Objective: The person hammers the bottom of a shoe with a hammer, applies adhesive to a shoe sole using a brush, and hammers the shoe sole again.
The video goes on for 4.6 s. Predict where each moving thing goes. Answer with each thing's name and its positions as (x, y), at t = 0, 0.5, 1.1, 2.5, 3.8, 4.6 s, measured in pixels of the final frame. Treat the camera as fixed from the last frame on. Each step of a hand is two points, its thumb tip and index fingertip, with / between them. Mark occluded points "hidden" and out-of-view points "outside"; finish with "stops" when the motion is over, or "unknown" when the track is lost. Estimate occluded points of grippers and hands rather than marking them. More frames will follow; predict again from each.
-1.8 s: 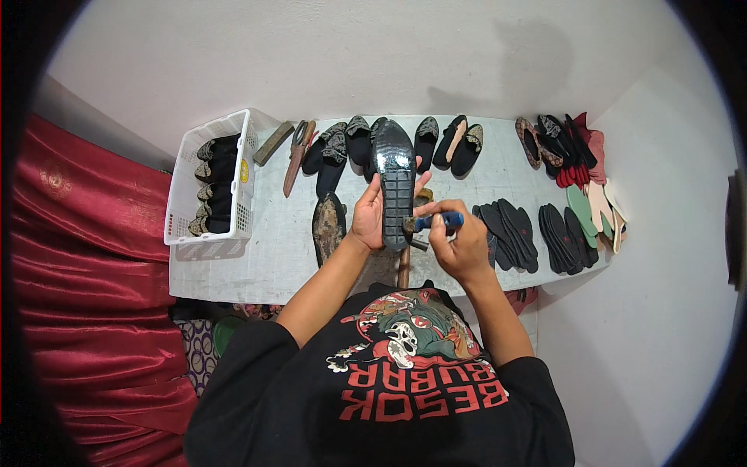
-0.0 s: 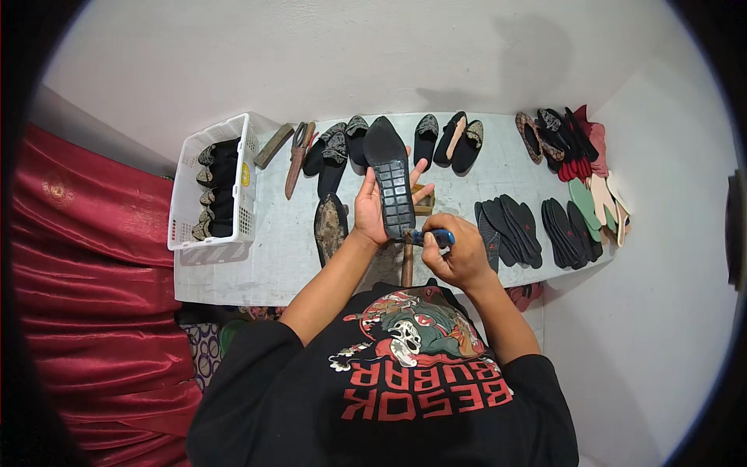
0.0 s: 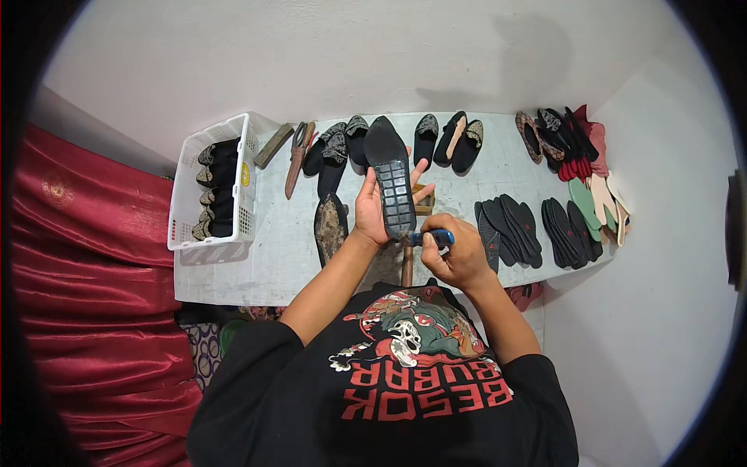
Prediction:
black rubber shoe sole: (391, 177) (395, 170) (398, 166) (367, 175) (380, 168) (392, 170)
blue-handled glue brush: (428, 238) (415, 212) (416, 199) (434, 193) (439, 205) (432, 214)
left hand: (371, 165)/(397, 144) (376, 163)/(404, 143) (382, 161)/(412, 143) (346, 166)/(368, 145) (359, 160)/(385, 145) (370, 162)/(400, 152)
right hand: (422, 240)/(428, 229) (411, 214)/(417, 203) (412, 207)/(419, 192) (433, 193)/(438, 191) (440, 201)/(442, 195) (428, 212)/(432, 204)

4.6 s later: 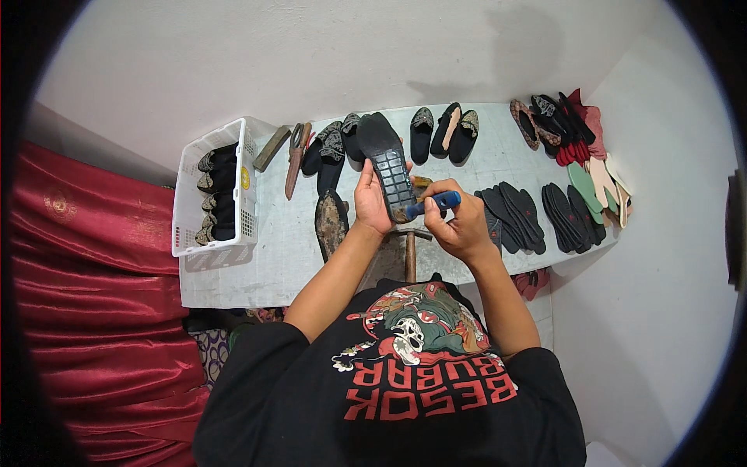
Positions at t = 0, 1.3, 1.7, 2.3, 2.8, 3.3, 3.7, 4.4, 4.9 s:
black rubber shoe sole: (388, 166) (388, 166) (400, 166) (419, 172) (425, 180) (424, 179) (414, 176) (420, 184) (427, 191)
blue-handled glue brush: (428, 205) (428, 207) (451, 173) (464, 159) (443, 150) (451, 152) (462, 150) (451, 157) (466, 132)
left hand: (365, 159)/(394, 148) (366, 159)/(395, 145) (380, 158)/(408, 143) (399, 166)/(430, 164) (403, 174)/(435, 173) (403, 172)/(436, 173) (391, 171)/(424, 165) (391, 166)/(432, 164) (404, 176)/(443, 173)
right hand: (424, 203)/(428, 195) (426, 204)/(430, 198) (452, 168)/(456, 165) (466, 148)/(470, 148) (445, 145)/(450, 138) (456, 147)/(460, 141) (465, 145)/(468, 140) (458, 151)/(462, 146) (471, 128)/(474, 121)

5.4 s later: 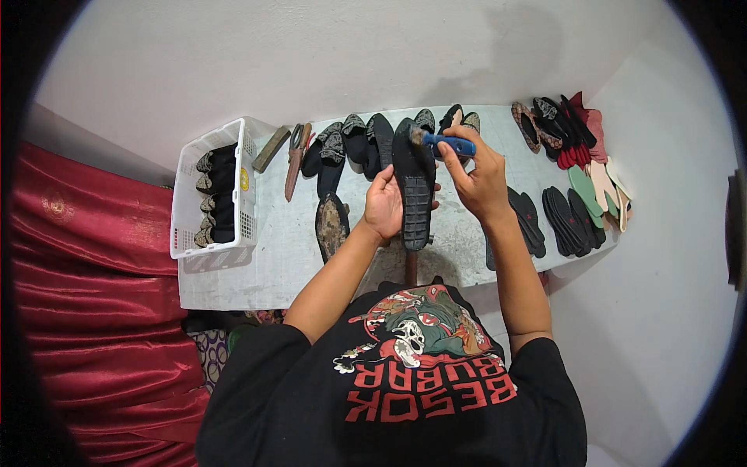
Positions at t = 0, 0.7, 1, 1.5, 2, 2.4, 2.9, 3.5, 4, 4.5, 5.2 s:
black rubber shoe sole: (414, 183) (402, 174) (403, 177) (403, 176) (408, 182) (407, 179) (407, 178) (407, 183) (382, 186) (334, 221) (331, 228)
blue-handled glue brush: (441, 141) (464, 215) (456, 220) (471, 207) (484, 219) (463, 219) (474, 220) (452, 219) (462, 185) (423, 198) (424, 198)
left hand: (392, 165)/(426, 159) (374, 153)/(408, 140) (377, 156)/(411, 143) (377, 156)/(414, 148) (383, 160)/(428, 161) (376, 161)/(425, 156) (378, 159)/(427, 163) (377, 164)/(423, 168) (357, 174)/(401, 176) (313, 215)/(351, 211) (342, 245)/(319, 224)
right hand: (443, 147)/(448, 135) (467, 215)/(473, 207) (454, 224)/(461, 211) (477, 200)/(478, 199) (500, 206)/(495, 208) (471, 206)/(468, 210) (481, 208)/(480, 209) (454, 219)/(457, 209) (472, 183)/(470, 180) (429, 198)/(430, 195) (337, 215)/(339, 205)

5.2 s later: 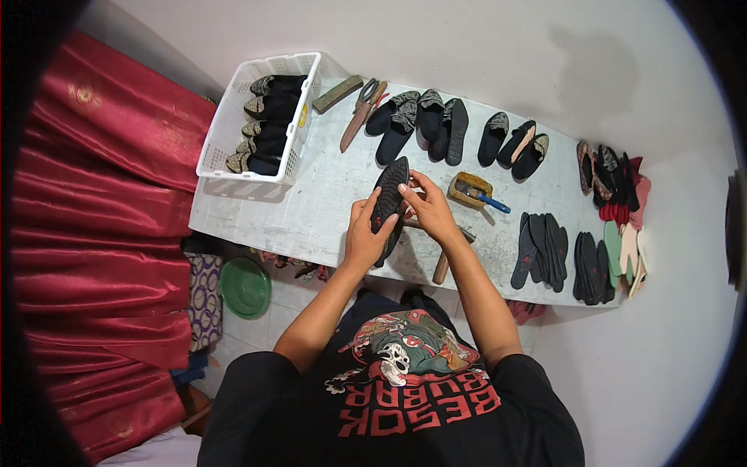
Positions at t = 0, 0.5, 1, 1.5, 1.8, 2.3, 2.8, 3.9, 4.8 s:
black rubber shoe sole: (390, 196) (390, 200) (391, 208) stops
black shoe with glue-coated bottom: (388, 243) (388, 243) hidden hidden hidden (391, 224) (388, 218) stops
left hand: (395, 218)/(377, 189) (395, 231)/(371, 196) (380, 222)/(375, 192) (379, 212)/(378, 185) (381, 209)/(381, 181) (383, 197)/(384, 173) (386, 186)/(390, 162) (387, 194)/(393, 168) (390, 209)/(395, 170)
right hand: (402, 187)/(405, 176) (404, 190)/(410, 176) (409, 188)/(415, 178) (410, 192)/(414, 177) (412, 192)/(416, 176) (408, 194)/(412, 177) (405, 194)/(408, 170) (399, 205)/(406, 168) (404, 211)/(414, 179)

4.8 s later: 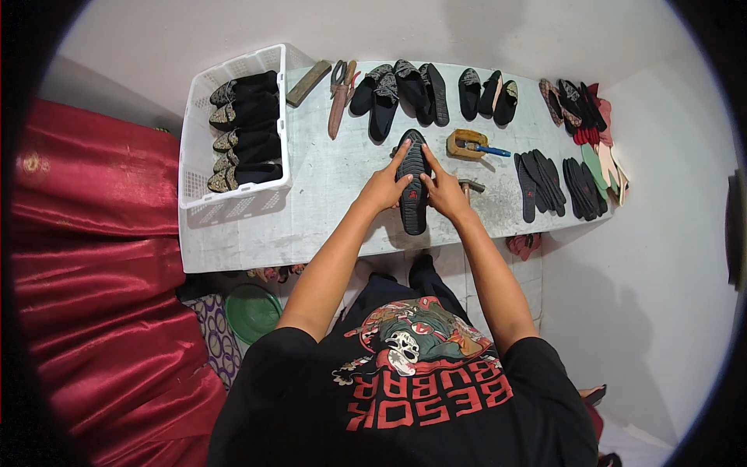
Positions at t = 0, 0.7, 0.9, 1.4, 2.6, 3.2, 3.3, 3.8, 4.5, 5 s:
wooden-handled hammer: (467, 193) (467, 193) (467, 193) (467, 193) (467, 193) (475, 200) (476, 198) (477, 191) (459, 154) (426, 124)
left hand: (411, 180)/(405, 141) (403, 208)/(387, 172) (403, 205)/(386, 169) (401, 201)/(393, 160) (409, 184)/(405, 150) (396, 163)/(397, 143) (399, 161)/(400, 136) (404, 160)/(405, 135) (410, 158)/(405, 136) (416, 145)/(420, 156)
right hand: (423, 178)/(425, 146) (422, 199)/(430, 168) (420, 196)/(430, 164) (418, 198)/(428, 166) (421, 189)/(425, 154) (449, 224)/(462, 212) (447, 223)/(462, 210) (460, 206)/(470, 203) (456, 181)/(458, 184) (434, 157)/(437, 165)

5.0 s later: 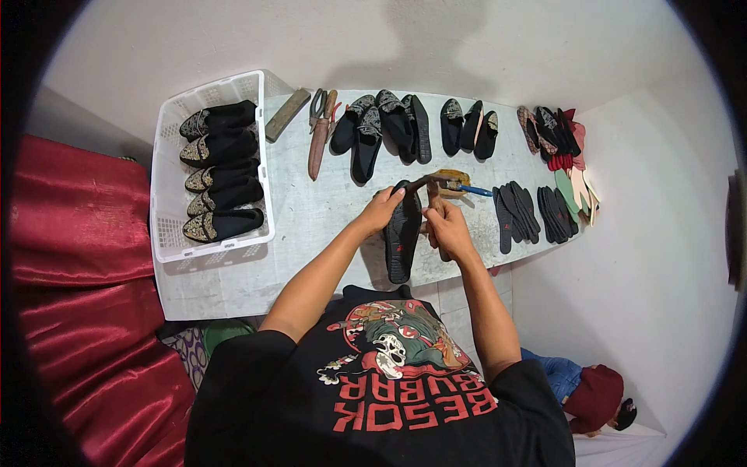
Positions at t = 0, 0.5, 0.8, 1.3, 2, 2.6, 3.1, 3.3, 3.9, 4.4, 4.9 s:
wooden-handled hammer: (434, 200) (426, 202) (427, 194) (422, 204) (450, 214) (442, 224) (451, 228) (426, 232) (426, 245) stops
left hand: (402, 190)/(404, 198) (397, 187)/(399, 195) (398, 187)/(393, 195) (396, 190)/(387, 181) (403, 212)/(412, 189) (400, 213)/(411, 190) stops
right hand: (425, 209)/(428, 217) (421, 199)/(423, 214) (424, 195)/(423, 215) (421, 205)/(421, 218) (449, 214)/(436, 227) (433, 230)/(431, 235) (442, 227)/(434, 221) (423, 237)/(421, 231) (425, 252)/(426, 247) (427, 261)/(428, 255) (425, 260)/(428, 256)

